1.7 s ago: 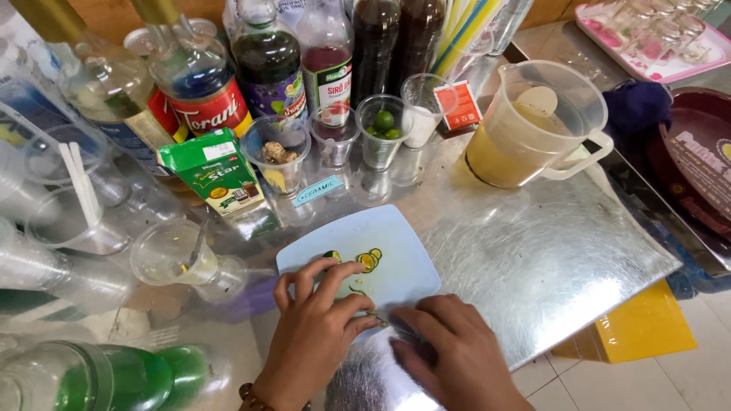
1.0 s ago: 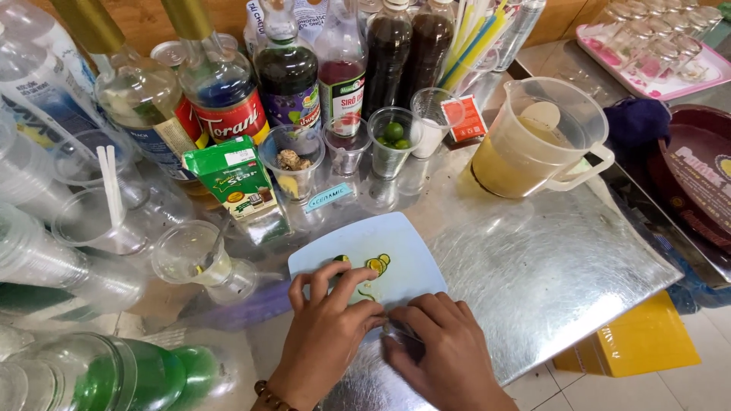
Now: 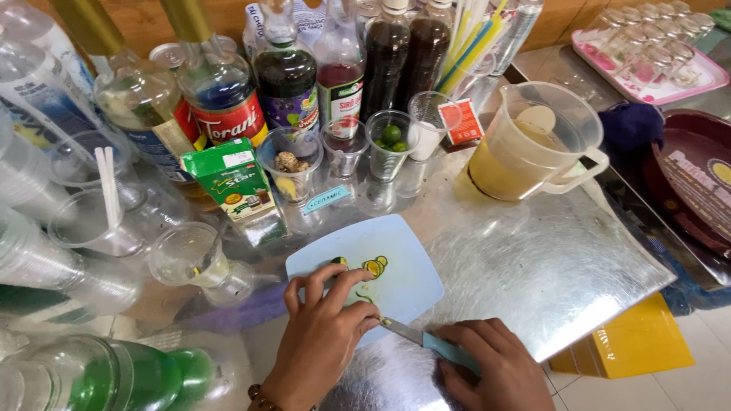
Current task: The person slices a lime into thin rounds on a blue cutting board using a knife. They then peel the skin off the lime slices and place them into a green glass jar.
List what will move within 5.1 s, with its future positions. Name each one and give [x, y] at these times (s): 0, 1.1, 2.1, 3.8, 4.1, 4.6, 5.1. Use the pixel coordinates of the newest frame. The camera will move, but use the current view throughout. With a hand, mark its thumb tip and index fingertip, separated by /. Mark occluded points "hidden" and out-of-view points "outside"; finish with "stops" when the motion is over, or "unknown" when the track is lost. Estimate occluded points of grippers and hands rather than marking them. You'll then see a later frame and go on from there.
small knife with light blue handle: [427, 340] [447, 340] outside outside outside [501, 340] [402, 332]
cut lime half: [338, 263] [338, 263] hidden [325, 268] [345, 278] [325, 277] [328, 293]
scrap of lime pulp: [380, 320] [403, 314] outside hidden hidden hidden hidden
left hand: [375, 325]/[372, 323] [371, 312]/[364, 289] [373, 326]/[371, 298] [319, 280]/[317, 250] [340, 288]/[335, 257] [335, 291]/[330, 258] [336, 309]/[324, 281]
right hand: [443, 362]/[436, 332] [464, 362]/[452, 334] outside outside outside [504, 363]/[503, 348] [410, 352]/[405, 340]

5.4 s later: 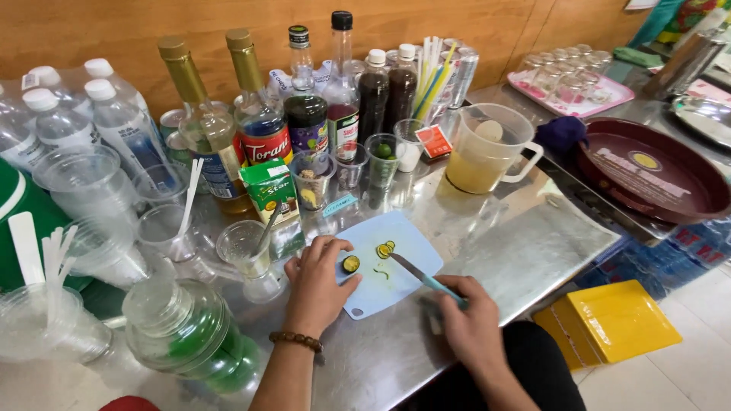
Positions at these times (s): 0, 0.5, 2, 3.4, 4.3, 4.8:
small knife with light blue handle: [427, 280] [419, 265] [577, 345] [441, 266] [429, 248] [428, 252]
left hand: [357, 278]/[352, 253] [370, 280]/[369, 276] [344, 286]/[340, 242] [352, 267]/[348, 244] [377, 267]/[373, 263] [379, 277]/[375, 263]
right hand: [436, 293]/[431, 282] [442, 259]/[419, 258] [585, 354]/[579, 347] [453, 273]/[445, 268] [443, 252]/[431, 245] [440, 257]/[430, 249]

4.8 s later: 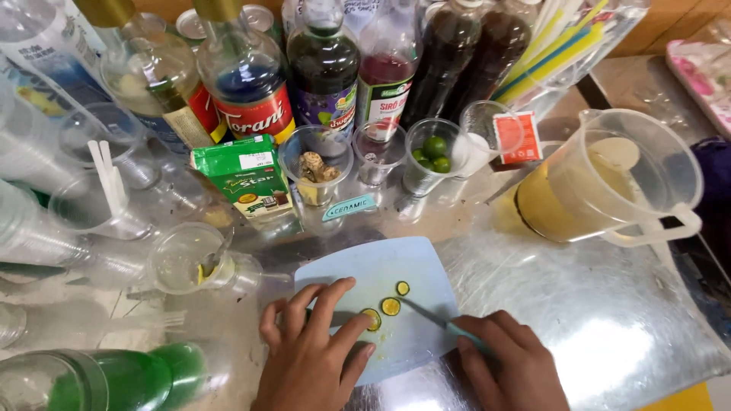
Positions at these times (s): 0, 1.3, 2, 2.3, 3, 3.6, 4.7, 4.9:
small knife with light blue handle: [449, 326] [456, 341] [474, 354] [395, 306] [429, 242] [339, 234] [435, 346] [432, 331]
cut lime half: hidden [306, 314] [325, 323] [364, 340] [400, 256] hidden hidden hidden
large thin lime slice: [370, 320] [375, 325] [375, 325] [375, 325] [375, 325] [368, 337] [364, 326] [365, 329]
left hand: [368, 349]/[368, 328] [300, 336]/[309, 302] [344, 342]/[334, 291] [356, 357]/[363, 299] [371, 337]/[317, 249] [352, 341]/[350, 313] [356, 334]/[355, 323] [340, 329]/[367, 325]
right hand: [463, 345]/[453, 322] [468, 356]/[461, 339] [453, 369]/[455, 350] [359, 355]/[372, 326] [393, 273]/[401, 264] [327, 250]/[345, 262] [445, 358]/[430, 336] [450, 343]/[434, 326]

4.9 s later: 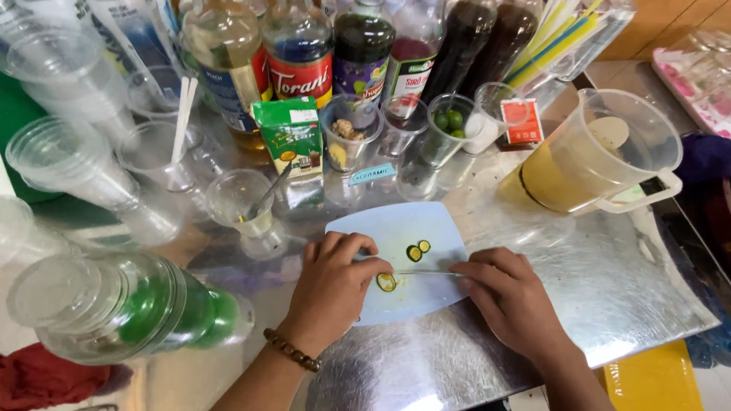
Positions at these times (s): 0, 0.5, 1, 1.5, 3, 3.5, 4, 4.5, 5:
small knife with light blue handle: [450, 273] [440, 274] [441, 276] [449, 278] [453, 284] [453, 278] [433, 278] stops
left hand: [366, 276]/[390, 272] [392, 294]/[388, 278] [391, 288]/[385, 283] [387, 291]/[393, 266] [381, 291]/[380, 274] [369, 286]/[369, 277] stops
right hand: [466, 283]/[452, 269] [458, 283]/[437, 270] [456, 285]/[439, 275] [473, 284]/[455, 272] [468, 291]/[450, 279] [468, 290]/[452, 272] [442, 285]/[425, 274] [444, 281]/[429, 269] [449, 278]/[433, 273]

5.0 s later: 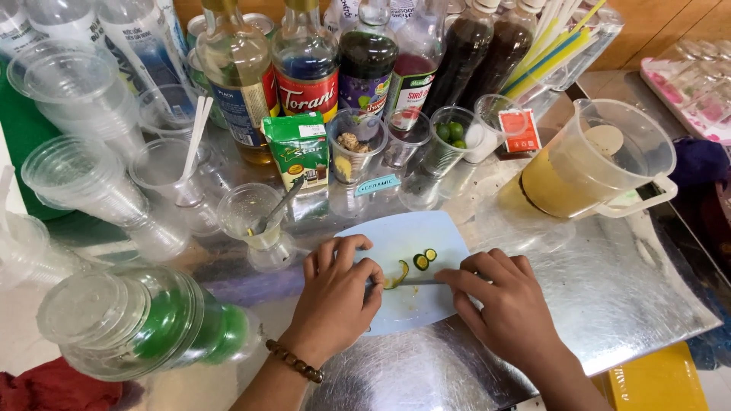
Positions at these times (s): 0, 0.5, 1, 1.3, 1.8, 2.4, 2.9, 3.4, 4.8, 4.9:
small knife with light blue handle: [442, 281] [443, 272] [447, 268] [450, 260] [450, 262] [452, 250] [454, 252] [449, 262] [439, 270] [439, 272]
large thin lime slice: [400, 277] [396, 273] [397, 272] [399, 271] [399, 270] [398, 268] [399, 268] [399, 267] [405, 253] [405, 254]
right hand: [456, 284]/[440, 279] [456, 274]/[442, 269] [452, 271]/[437, 264] [458, 264]/[444, 256] [457, 263]/[443, 259] [462, 254]/[450, 245] [460, 258]/[446, 250] [456, 269]/[439, 259] [450, 273]/[437, 265] [450, 275]/[438, 267]

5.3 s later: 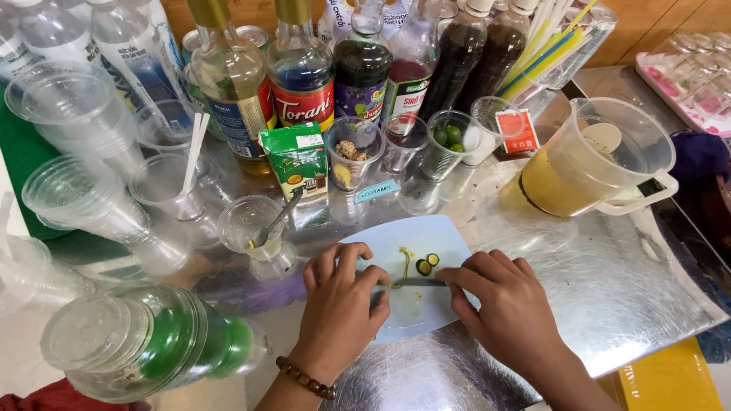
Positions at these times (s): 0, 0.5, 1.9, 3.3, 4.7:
small knife with light blue handle: [442, 282] [445, 288] [450, 267] [452, 271] [469, 275]
large thin lime slice: [405, 267] [404, 275] [404, 277] [405, 296] [391, 296]
left hand: [384, 298]/[382, 287] [383, 299]/[381, 297] [384, 304]/[384, 303] [388, 311]/[385, 311] [379, 299]/[378, 284]
right hand: [453, 287]/[440, 276] [456, 291]/[442, 280] [459, 271]/[444, 261] [462, 275]/[444, 265] [476, 280]/[465, 267]

